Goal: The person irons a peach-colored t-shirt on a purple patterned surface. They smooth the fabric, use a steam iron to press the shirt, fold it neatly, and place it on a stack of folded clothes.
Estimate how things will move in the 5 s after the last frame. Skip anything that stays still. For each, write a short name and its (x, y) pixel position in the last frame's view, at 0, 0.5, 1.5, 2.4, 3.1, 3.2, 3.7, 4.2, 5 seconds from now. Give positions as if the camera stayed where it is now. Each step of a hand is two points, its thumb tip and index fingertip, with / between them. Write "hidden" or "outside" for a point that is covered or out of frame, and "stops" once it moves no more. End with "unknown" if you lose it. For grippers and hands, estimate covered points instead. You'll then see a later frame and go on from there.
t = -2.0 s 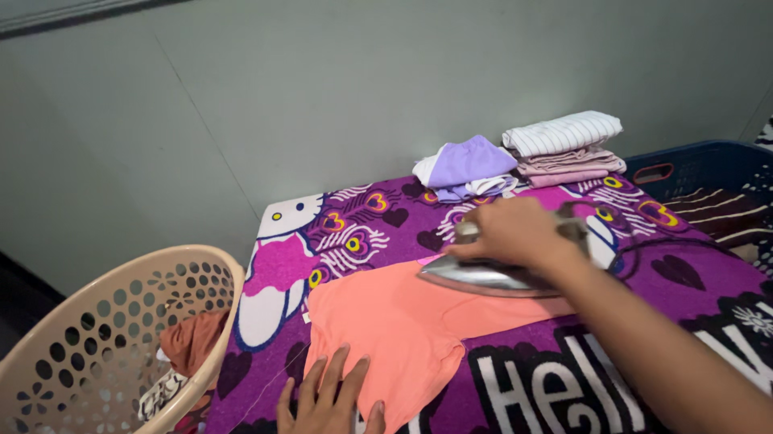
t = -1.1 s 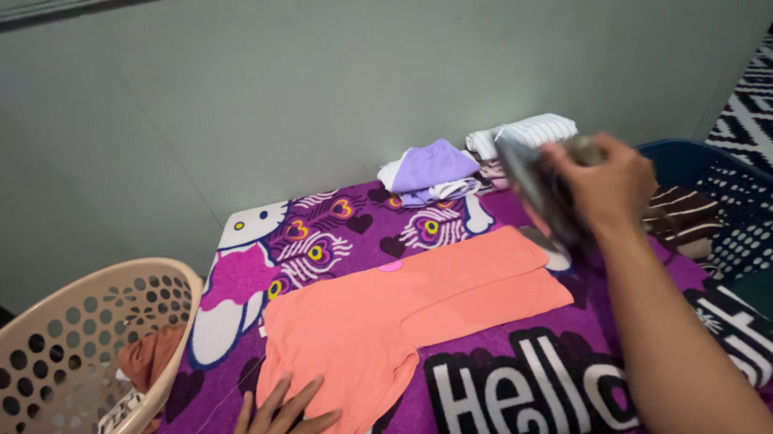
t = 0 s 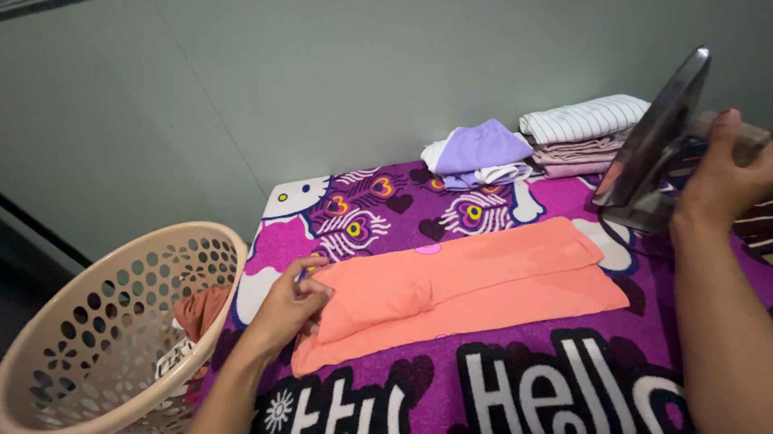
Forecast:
metal clothes iron: (663, 151) (685, 165) (672, 163) (672, 163) (672, 163) (672, 163) (658, 154) (421, 280) (365, 297)
left hand: (330, 293)/(327, 267) (326, 301)/(311, 265) (315, 331)/(317, 278) (356, 303)/(353, 280) (382, 338)/(376, 287) (392, 351)/(384, 293) (379, 370)/(359, 323) (342, 359)/(337, 341) (337, 364)/(331, 345)
right hand: (729, 122)/(731, 125) (769, 154)/(734, 158) (421, 277)/(419, 267) (400, 288)/(390, 265) (590, 119)/(620, 80) (641, 114)/(676, 82) (686, 122)/(700, 116) (381, 230)/(405, 224) (310, 273)/(339, 273)

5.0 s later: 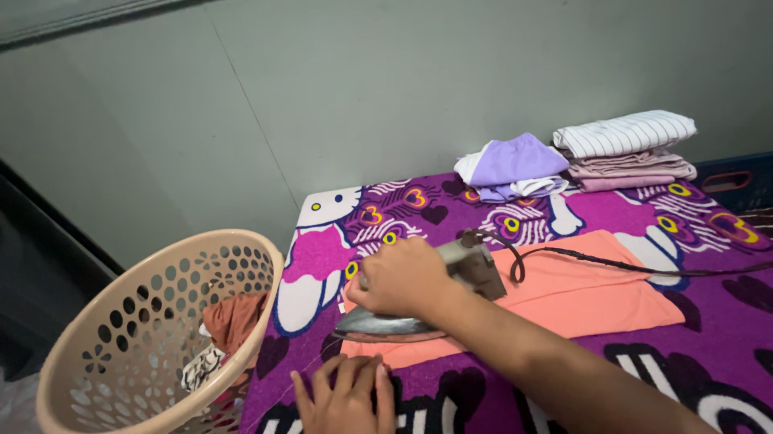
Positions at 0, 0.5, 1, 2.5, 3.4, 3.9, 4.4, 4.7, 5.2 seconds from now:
metal clothes iron: (420, 307) (431, 309) (477, 299) outside outside (701, 158) (686, 160) stops
peach t-shirt: (525, 301) (525, 301) (525, 301) (525, 301) (525, 301) (525, 301) (525, 301) (511, 308) (541, 294)
left hand: (383, 375)/(375, 355) (376, 376)/(370, 358) (373, 376)/(371, 358) (367, 368)/(368, 359) (368, 370)/(368, 359) (371, 370)/(369, 363) (377, 376)/(374, 363) (379, 379)/(376, 364) (384, 379)/(373, 347)
right hand: (359, 282)/(386, 283) (373, 281)/(401, 276) (419, 260)/(449, 263) outside outside outside/(742, 147) (754, 163)/(755, 164) (617, 272)/(649, 266) (659, 236)/(682, 221)

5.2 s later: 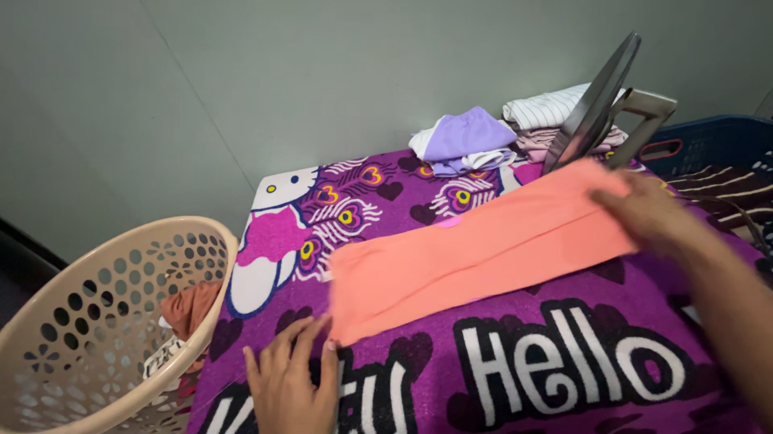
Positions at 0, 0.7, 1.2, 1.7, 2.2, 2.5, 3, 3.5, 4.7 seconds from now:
metal clothes iron: (604, 118) (604, 118) (604, 118) (604, 118) (604, 118) (604, 118) (571, 124) (418, 247) (453, 248)
peach t-shirt: (477, 256) (429, 260) (421, 273) stops
left hand: (331, 348)/(320, 320) (334, 206)/(334, 192) (420, 273)/(413, 236) (429, 297)/(415, 245) (426, 305)/(416, 246) (381, 312)/(375, 253) (323, 247)/(314, 245) (305, 217)/(292, 194) (412, 369)/(395, 331)
right hand: (586, 196)/(607, 182) (353, 268)/(368, 229) (446, 239)/(443, 209) (492, 285)/(462, 237) (470, 284)/(461, 232) (623, 131)/(683, 94) (611, 104)/(606, 119) (378, 251)/(407, 209) (407, 245)/(447, 214)

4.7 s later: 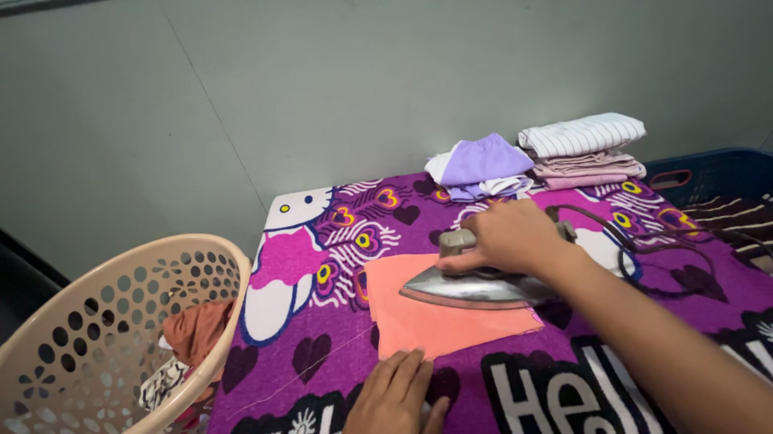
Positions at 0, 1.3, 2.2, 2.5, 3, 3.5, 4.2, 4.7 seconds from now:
metal clothes iron: (487, 277) (455, 319) (449, 312) (516, 275) (618, 162) (668, 166) (655, 162) (671, 168)
peach t-shirt: (447, 313) (447, 313) (447, 313) (447, 313) (447, 313) (470, 303) (518, 307) (517, 307)
left hand: (442, 403)/(424, 361) (403, 383)/(403, 367) (404, 384)/(403, 371) (411, 389)/(411, 370) (556, 366)/(499, 291) (543, 321)/(522, 284) (452, 332)/(477, 305) (447, 331)/(472, 304)
right hand: (441, 274)/(479, 242) (418, 324)/(455, 279) (408, 313)/(439, 270) (473, 265)/(514, 239) (657, 131)/(660, 144) (736, 138)/(709, 153) (715, 135)/(700, 144) (753, 164)/(732, 171)

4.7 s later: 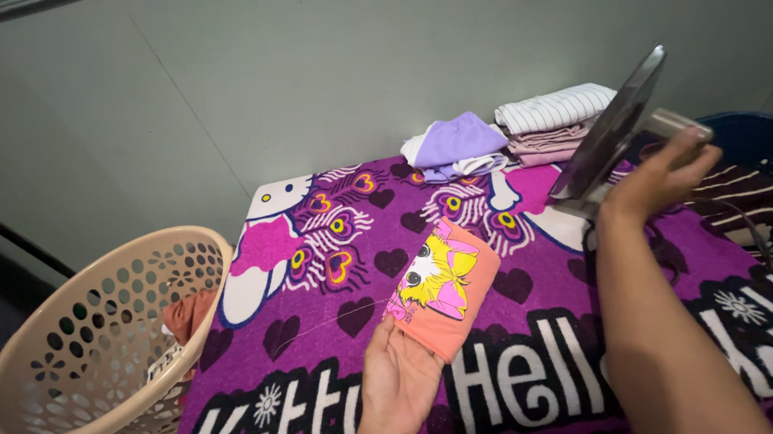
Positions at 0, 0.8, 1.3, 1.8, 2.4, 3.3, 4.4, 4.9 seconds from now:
metal clothes iron: (616, 141) (602, 146) (602, 146) (558, 161) (435, 290) (443, 254) (649, 138) (613, 132)
peach t-shirt: (443, 287) (406, 306) (406, 306) (406, 306) (406, 306) (406, 306) (437, 296) (424, 286)
left hand: (389, 313)/(417, 286) (388, 338)/(352, 296) (467, 355)/(431, 301) (451, 355)/(420, 305) (435, 357)/(419, 349) (433, 359)/(420, 355) (430, 291)/(399, 274) (426, 287)/(409, 267)
right hand: (694, 133)/(679, 141) (442, 292)/(423, 262) (568, 189)/(639, 140) (582, 151)/(592, 143) (378, 270)/(428, 248) (404, 226)/(453, 206) (729, 146)/(706, 146) (582, 168)/(610, 147)

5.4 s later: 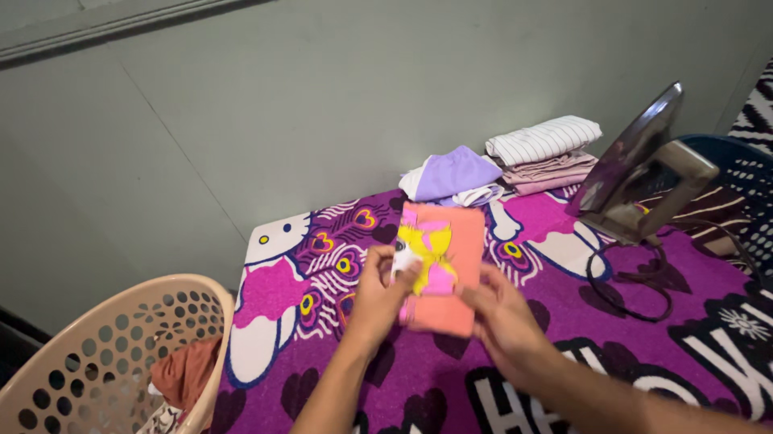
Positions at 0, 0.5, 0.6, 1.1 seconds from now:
peach t-shirt: (440, 268) (546, 128) (543, 125) (550, 118)
left hand: (414, 266)/(403, 256) (400, 255)/(385, 232) (401, 254)/(384, 231) (405, 259)/(387, 230)
right hand: (467, 282)/(460, 265) (536, 130)/(556, 134) (533, 134)/(557, 138) (528, 134)/(541, 104)

